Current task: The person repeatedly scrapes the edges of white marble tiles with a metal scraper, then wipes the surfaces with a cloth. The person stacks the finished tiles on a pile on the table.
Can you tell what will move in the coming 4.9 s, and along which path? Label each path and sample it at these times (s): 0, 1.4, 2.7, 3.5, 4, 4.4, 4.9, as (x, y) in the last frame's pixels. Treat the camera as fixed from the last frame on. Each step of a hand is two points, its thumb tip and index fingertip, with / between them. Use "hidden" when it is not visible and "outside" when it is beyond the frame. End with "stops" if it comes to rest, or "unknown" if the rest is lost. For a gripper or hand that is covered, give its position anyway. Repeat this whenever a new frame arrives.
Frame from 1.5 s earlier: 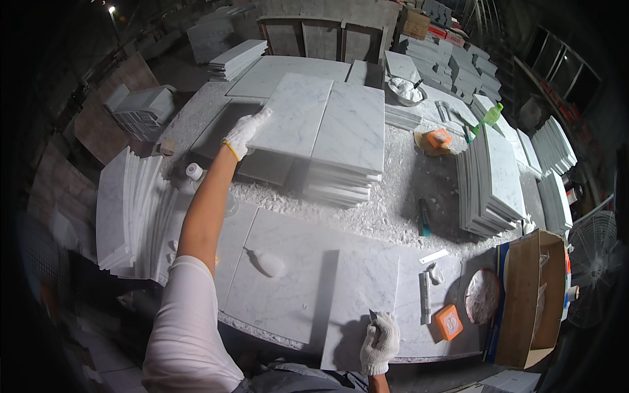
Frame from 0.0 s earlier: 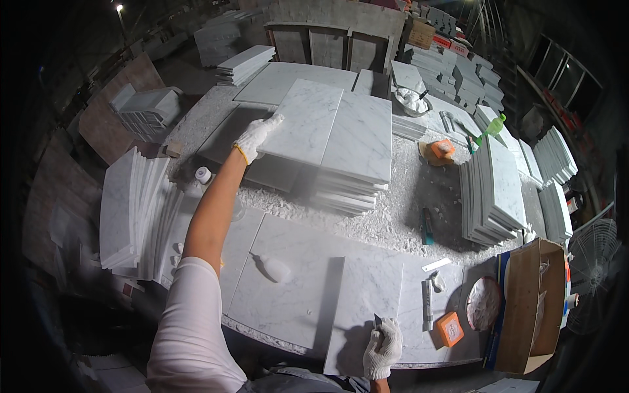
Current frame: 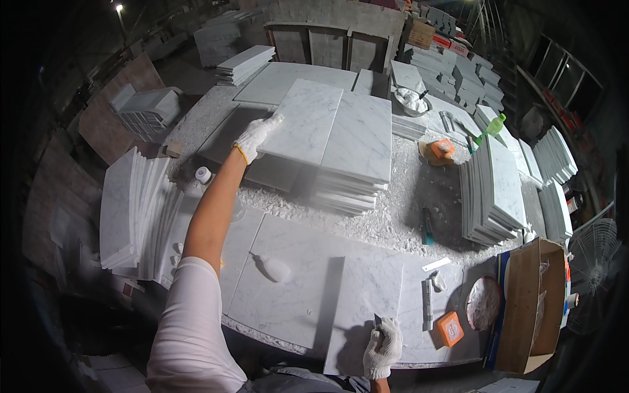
white marble tile: (303, 121) (361, 129) hidden hidden hidden hidden hidden
white marble tile: (367, 309) (367, 309) (367, 309) (367, 309) (367, 309) (351, 313) (348, 313)
metal scraper blade: (377, 320) (373, 317) (427, 373) (405, 368) (397, 362) (370, 372) (370, 371)
left hand: (280, 117)/(279, 124) (328, 108)/(313, 109) outside/(376, 391) (314, 357)/(318, 341) (333, 356)/(325, 342) (317, 347)/(302, 328) (318, 345)/(307, 333)
right hand: (374, 331)/(380, 325) (374, 329)/(378, 322) (412, 377)/(411, 371) (391, 377)/(392, 371) (387, 373)/(390, 368) (368, 383)/(371, 372) (366, 382)/(370, 371)

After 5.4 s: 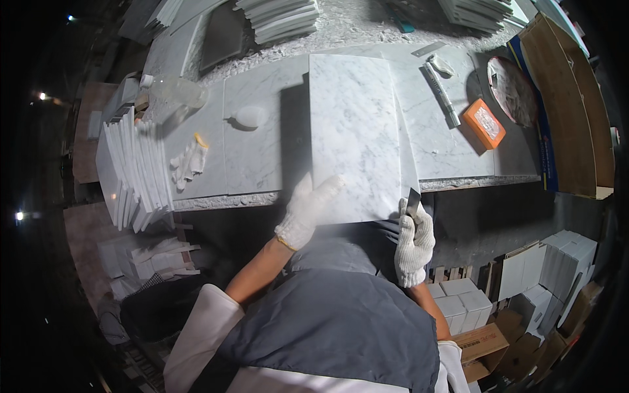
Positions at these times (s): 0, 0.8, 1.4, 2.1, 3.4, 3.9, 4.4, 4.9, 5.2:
white marble tile: (354, 138) (266, 156) (284, 161) (292, 146) outside outside outside hidden hidden
metal scraper blade: (413, 201) (449, 204) (432, 194) (442, 191) (360, 143) (359, 148) (440, 183) (472, 223) (485, 209)
left hand: (338, 180)/(334, 165) (243, 202)/(244, 184) (261, 201)/(263, 188) (276, 190)/(277, 178) outside outside (375, 168)/(379, 147) (402, 148)/(400, 112) (394, 263)/(405, 248)
right hand: (404, 218)/(407, 203) (433, 215)/(431, 208) (418, 209)/(416, 204) (428, 205)/(425, 202) (362, 156)/(364, 148) (362, 162)/(363, 151) (428, 198)/(431, 184) (455, 230)/(453, 222) (465, 218)/(462, 210)

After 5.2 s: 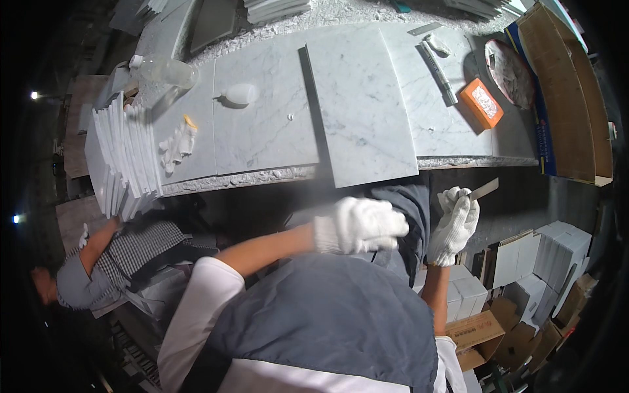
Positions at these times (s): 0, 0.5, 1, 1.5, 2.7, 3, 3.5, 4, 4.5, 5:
metal scraper blade: (484, 190) (454, 176) (437, 162) (408, 155) (416, 180) (410, 181) (412, 177) (409, 173) (410, 169) (454, 160)
left hand: (391, 243)/(402, 228) (340, 138)/(337, 114) (333, 163)/(331, 150) (336, 163)/(317, 134) (339, 150)/(316, 111) (327, 149)/(315, 121) (324, 152)/(319, 131) (308, 127)/(291, 101) (325, 144)/(317, 118) (332, 106)/(330, 100)
right hand: (463, 198)/(460, 191) (439, 189)/(434, 183) (426, 181)/(427, 170) (408, 176)/(413, 166) (408, 197)/(406, 191) (405, 197)/(399, 195) (405, 196)/(408, 183) (403, 192)/(401, 187) (406, 187)/(406, 174) (447, 179)/(449, 169)

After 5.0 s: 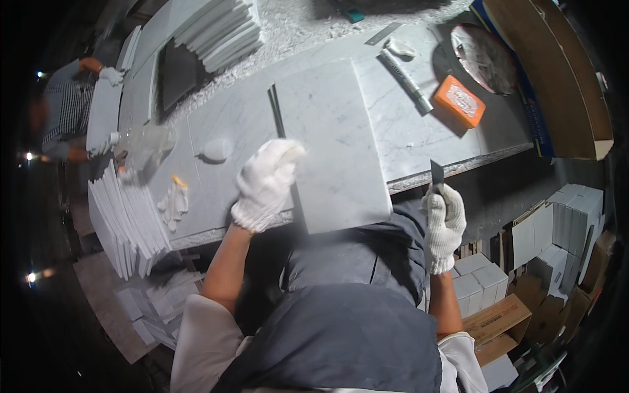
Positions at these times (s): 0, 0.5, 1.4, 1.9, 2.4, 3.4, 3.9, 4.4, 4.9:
metal scraper blade: (437, 175) (517, 88) (499, 83) stops
paint marker pen: (406, 83) (407, 86) (412, 138) (385, 202) (394, 218) (356, 164) (348, 165) (351, 164) (370, 162)
marker cap: (423, 105) (420, 106) (392, 141) (340, 211) (346, 236) (328, 219) (331, 216) (331, 215) (311, 206)
left hand: (300, 149)/(298, 142) (400, 64)/(406, 58) (420, 150)/(417, 125) (339, 223)/(337, 198) (338, 246)/(331, 240) (326, 215)/(319, 199) (326, 215)/(320, 202) (326, 214)/(321, 200) (313, 212)/(304, 194)
right hand: (434, 195)/(435, 183) (522, 105)/(530, 94) (408, 205)/(403, 180) (376, 197)/(371, 187) (371, 218)/(368, 215) (322, 169)/(328, 151) (319, 173)/(319, 153) (325, 175)/(325, 156) (335, 164)/(343, 144)

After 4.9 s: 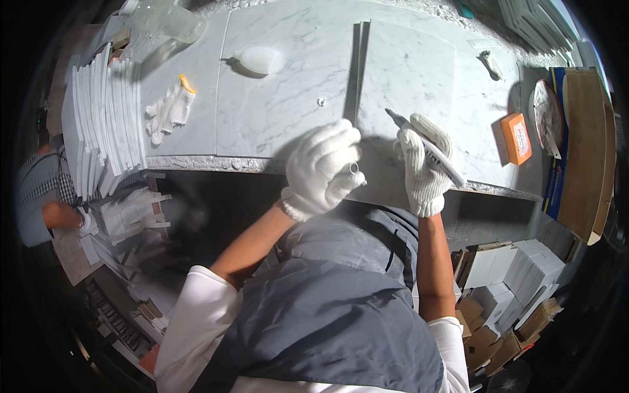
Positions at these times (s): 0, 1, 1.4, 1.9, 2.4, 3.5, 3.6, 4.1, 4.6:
paint marker pen: (428, 148) (433, 168) (451, 202) (464, 239) (458, 241) (475, 250) (473, 249) (442, 269) (447, 267)
marker cap: (354, 168) (362, 121) (363, 129) hidden hidden hidden hidden (386, 247) (388, 248)
left hand: (367, 178)/(357, 153) (362, 132)/(357, 111) (361, 146)/(358, 127) (373, 199)/(375, 179) (375, 183)/(380, 168) (393, 251)/(385, 235) (378, 233)/(375, 219) (389, 258)/(383, 237) (387, 261)/(384, 238)
right hand: (399, 135)/(412, 118) (398, 154)/(413, 131) (435, 186)/(441, 170) (459, 226)/(449, 208) (446, 224)/(452, 210) (472, 238)/(476, 219) (471, 240)/(471, 217) (422, 263)/(417, 243) (430, 263)/(423, 241)

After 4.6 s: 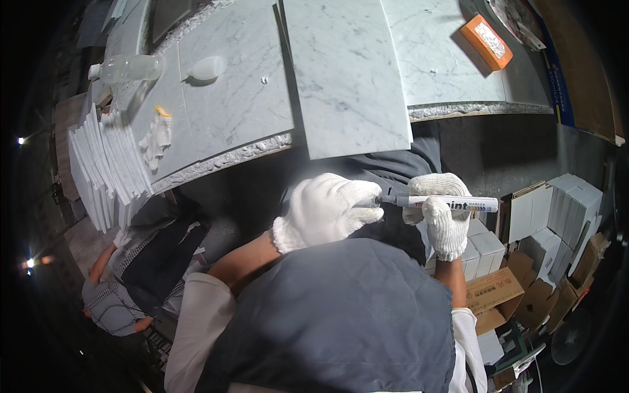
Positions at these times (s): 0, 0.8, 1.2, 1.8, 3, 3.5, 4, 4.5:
white marble tile: (347, 67) (347, 67) (347, 67) (337, 32) (338, 23) (338, 29) stops
white marble tile: hidden hidden hidden hidden (350, 99) (366, 99) stops
metal scraper blade: (530, 37) (530, 37) (530, 37) (530, 37) (510, 29) (519, 36) (437, 96) (421, 94)
paint marker pen: (442, 202) (435, 193) (495, 92) (419, 36) stops
marker cap: (374, 200) (386, 190) (408, 134) (429, 65) stops
left hand: (377, 216)/(369, 192) (380, 198)/(384, 172) (383, 170)/(399, 134) (395, 118)/(391, 69) (336, 98)/(329, 74) (339, 96)/(328, 73) (335, 94)/(332, 75) (330, 93)/(327, 78)
right hand: (421, 203)/(414, 183) (404, 185)/(402, 178) (442, 98)/(451, 100) (465, 59)/(483, 45) (522, 37)/(520, 34) (530, 44)/(527, 40) (457, 112)/(454, 102) (437, 115)/(442, 100)

